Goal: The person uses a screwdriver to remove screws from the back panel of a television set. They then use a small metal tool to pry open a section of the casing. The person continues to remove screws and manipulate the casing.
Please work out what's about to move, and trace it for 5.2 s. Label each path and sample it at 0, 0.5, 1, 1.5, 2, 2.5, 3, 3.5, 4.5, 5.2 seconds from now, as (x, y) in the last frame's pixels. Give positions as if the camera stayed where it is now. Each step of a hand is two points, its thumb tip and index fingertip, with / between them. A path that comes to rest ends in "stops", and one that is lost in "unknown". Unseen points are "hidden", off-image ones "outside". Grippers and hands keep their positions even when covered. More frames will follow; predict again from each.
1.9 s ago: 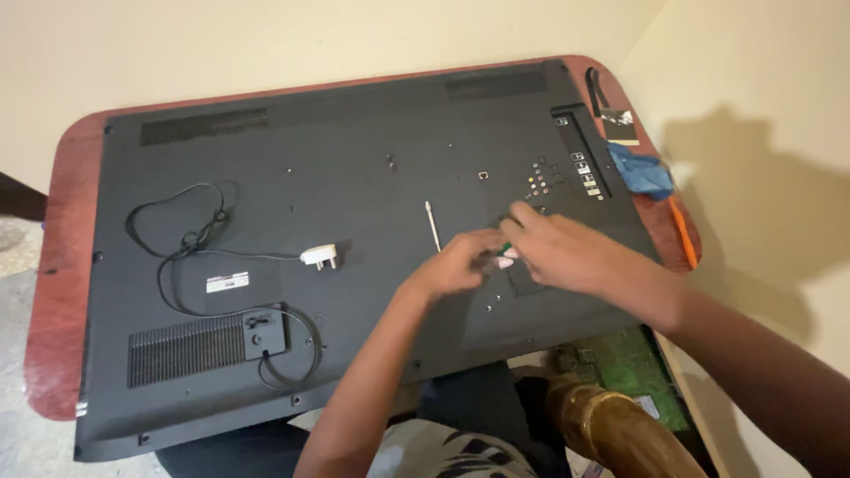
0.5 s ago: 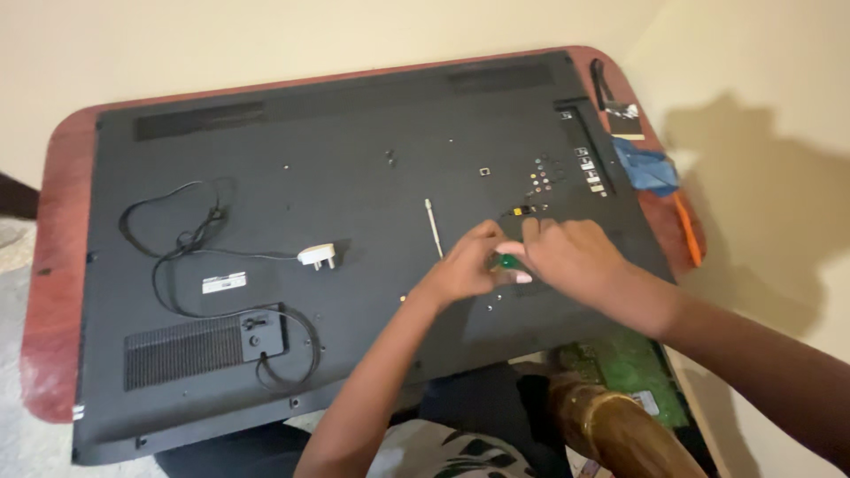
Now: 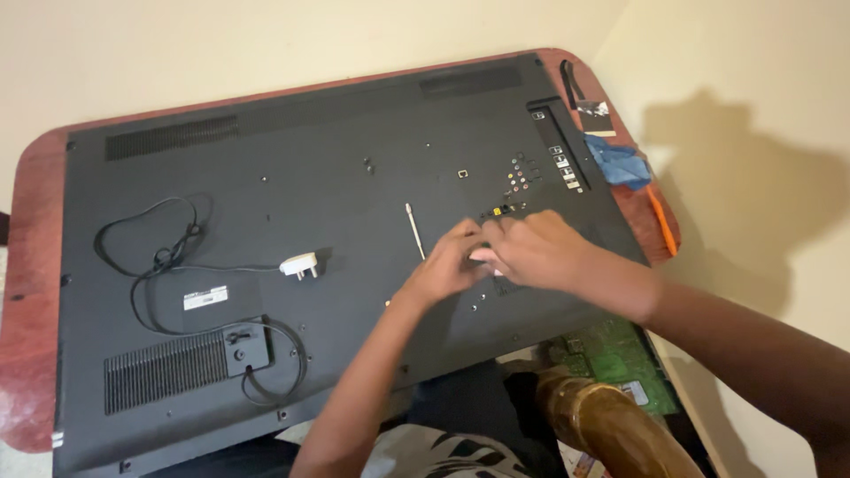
green and yellow screwdriver: (483, 255) (479, 256) (497, 274) (501, 267) (511, 259) (541, 307) (392, 306) (325, 314) (359, 320) (322, 311)
small black screw: (369, 170) (369, 170) (369, 170) (369, 170) (369, 170) (365, 240) (360, 330) hidden hidden hidden
left hand: (493, 273)/(494, 245) (493, 278)/(493, 241) (511, 262)/(504, 263) (530, 278)/(516, 272) (530, 272)/(522, 258) (392, 160)/(385, 160) (359, 336)/(366, 332) (305, 345)/(290, 327) (315, 329)/(301, 312) (316, 326)/(308, 317)
right hand: (483, 256)/(494, 228) (506, 262)/(491, 240) (523, 277)/(495, 262) (506, 267)/(527, 271) (515, 240)/(514, 264) (546, 323)/(525, 328) (374, 339)/(374, 327) (330, 323)/(322, 310) (371, 336)/(367, 306) (333, 325)/(328, 297)

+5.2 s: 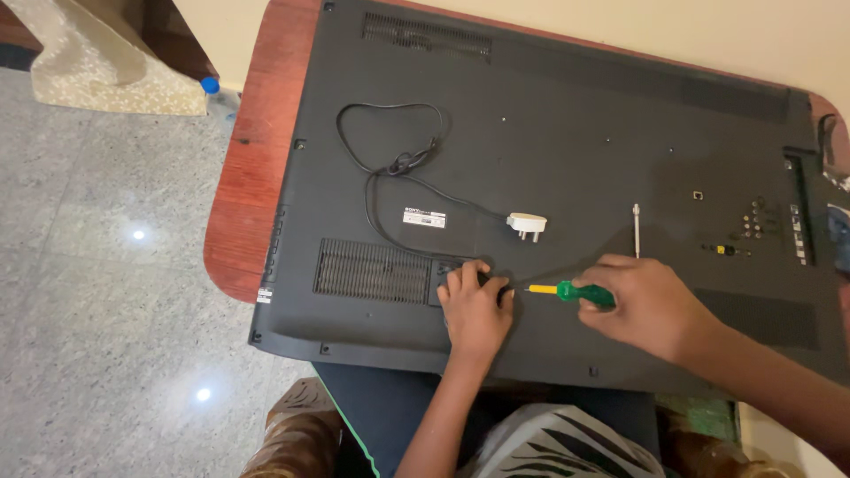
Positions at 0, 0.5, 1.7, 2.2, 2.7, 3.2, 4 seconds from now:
green and yellow screwdriver: (566, 291) (564, 271) (550, 296) (545, 295) (553, 295) (577, 294) (561, 294)
left hand: (509, 296)/(504, 283) (548, 284)/(541, 272) (558, 305)/(569, 269) (566, 298)/(570, 261) (563, 293)/(569, 245) (573, 306)/(570, 279) (578, 294)/(570, 287)
right hand: (579, 311)/(575, 279) (561, 284)/(571, 257) (559, 296)/(588, 268) (589, 314)/(567, 283) (598, 311)/(583, 279) (576, 281)/(606, 272) (598, 307)/(590, 286)

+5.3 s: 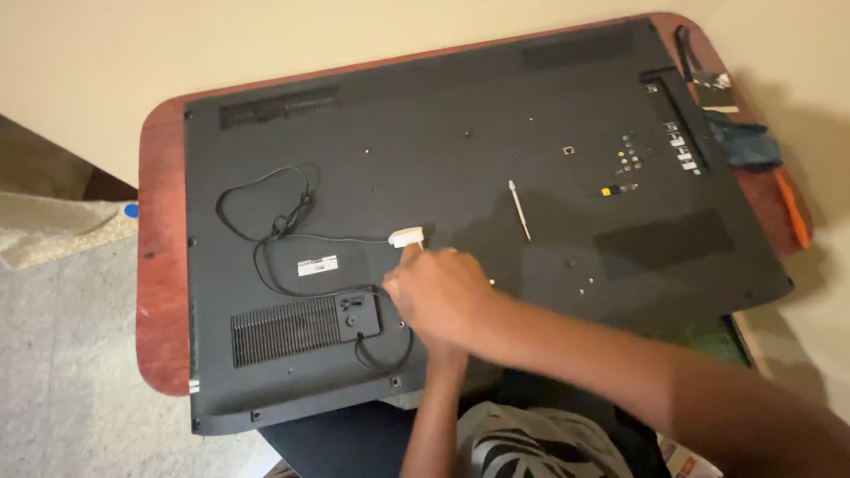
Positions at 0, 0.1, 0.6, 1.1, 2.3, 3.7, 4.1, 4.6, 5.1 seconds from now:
green and yellow screwdriver: hidden hidden (399, 278) (479, 207) (463, 184) stops
thin silver metal tool: (519, 210) (519, 210) (519, 210) (539, 215) (620, 283) (229, 180) (225, 193) (220, 205) (211, 171)
small black screw: (570, 263) (570, 263) (570, 263) hidden (532, 245) hidden hidden hidden (206, 206)
left hand: (430, 266)/(417, 259) (439, 255)/(431, 260) (443, 272)/(426, 274) (488, 215)/(469, 206) (530, 243)/(519, 213) (234, 243)/(210, 239) (234, 241)/(209, 238) (231, 240)/(207, 238) (224, 242)/(207, 240)
right hand: (406, 282)/(419, 270) (408, 290)/(419, 282) (420, 314)/(421, 280) (527, 222)/(552, 222) (538, 256)/(549, 238) (234, 192)/(241, 188) (231, 196)/(237, 191) (230, 201)/(228, 197) (209, 184)/(219, 176)

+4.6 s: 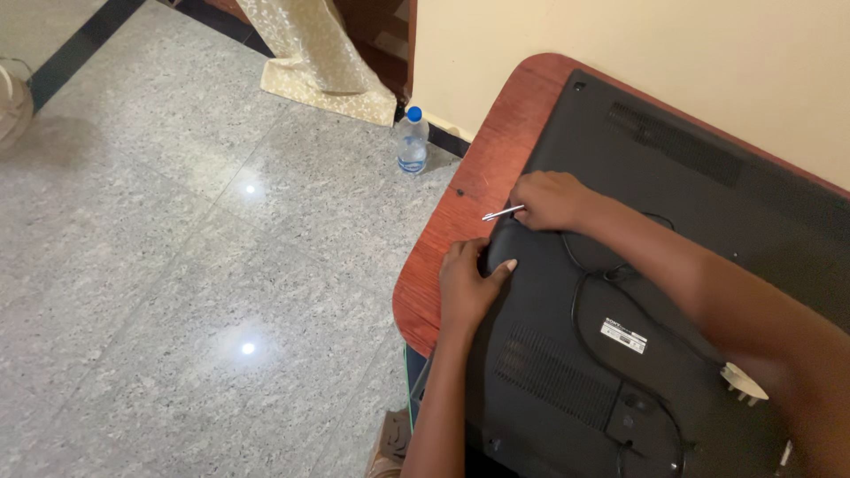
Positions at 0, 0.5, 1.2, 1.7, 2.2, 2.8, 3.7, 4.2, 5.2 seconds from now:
thin silver metal tool: (506, 211) (533, 182) (556, 183) (541, 182) (540, 182) (533, 177) hidden hidden hidden
left hand: (513, 264)/(485, 241) (506, 261)/(485, 244) (484, 219)/(500, 201) (483, 214)/(500, 199) (484, 215)/(500, 201) (540, 169)/(533, 156) (547, 179)/(549, 157) (547, 193)/(540, 173) (538, 196)/(542, 186)
right hand: (525, 218)/(520, 210) (527, 194)/(533, 188) (548, 186)/(602, 153) (535, 184)/(573, 143) (535, 186)/(572, 146) (513, 197)/(533, 143) (528, 210)/(527, 198) (524, 207)/(518, 203) (528, 211)/(523, 192)

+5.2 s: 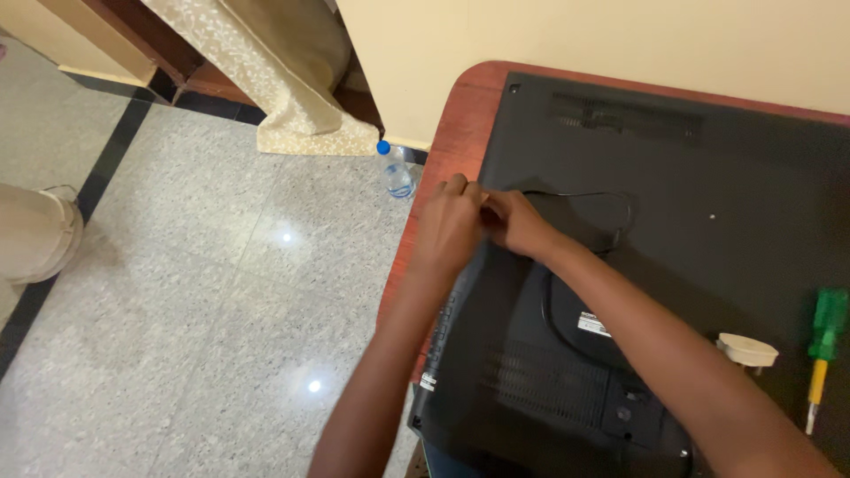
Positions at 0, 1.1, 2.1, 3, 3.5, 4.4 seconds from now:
thin silver metal tool: hidden (474, 205) (544, 104) (548, 101) stops
small black screw: hidden (420, 207) (485, 81) (485, 76) (483, 78) (480, 81)
left hand: (478, 208)/(477, 199) (423, 206)/(421, 203) (486, 70)/(482, 80) (481, 74)/(477, 73) (474, 85)/(476, 82) (476, 80)/(471, 78)
right hand: (479, 221)/(468, 206) (467, 208)/(476, 211) (542, 98)/(539, 96) (550, 91)/(544, 90) stops

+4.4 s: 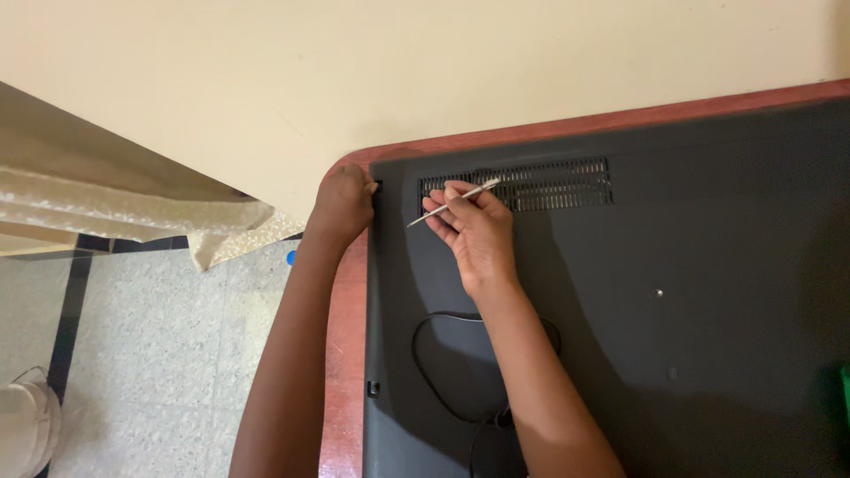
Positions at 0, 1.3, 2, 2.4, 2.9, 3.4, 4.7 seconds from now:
thin silver metal tool: (454, 202) (404, 136) (398, 146) (401, 146) (398, 139) hidden hidden
small black screw: (376, 185) (384, 182) (389, 185) (393, 183) hidden hidden hidden
left hand: (370, 185)/(364, 185) (379, 199)/(377, 176) (386, 199)/(386, 179) (392, 199)/(378, 187) (380, 201)/(374, 181) (395, 138)/(396, 126) (381, 140)/(390, 122)
right hand: (453, 191)/(447, 186) (389, 149)/(398, 114) (385, 159)/(388, 134) (385, 160)/(387, 137) (387, 163)/(388, 150) (397, 168)/(392, 156) (398, 174)/(385, 160)

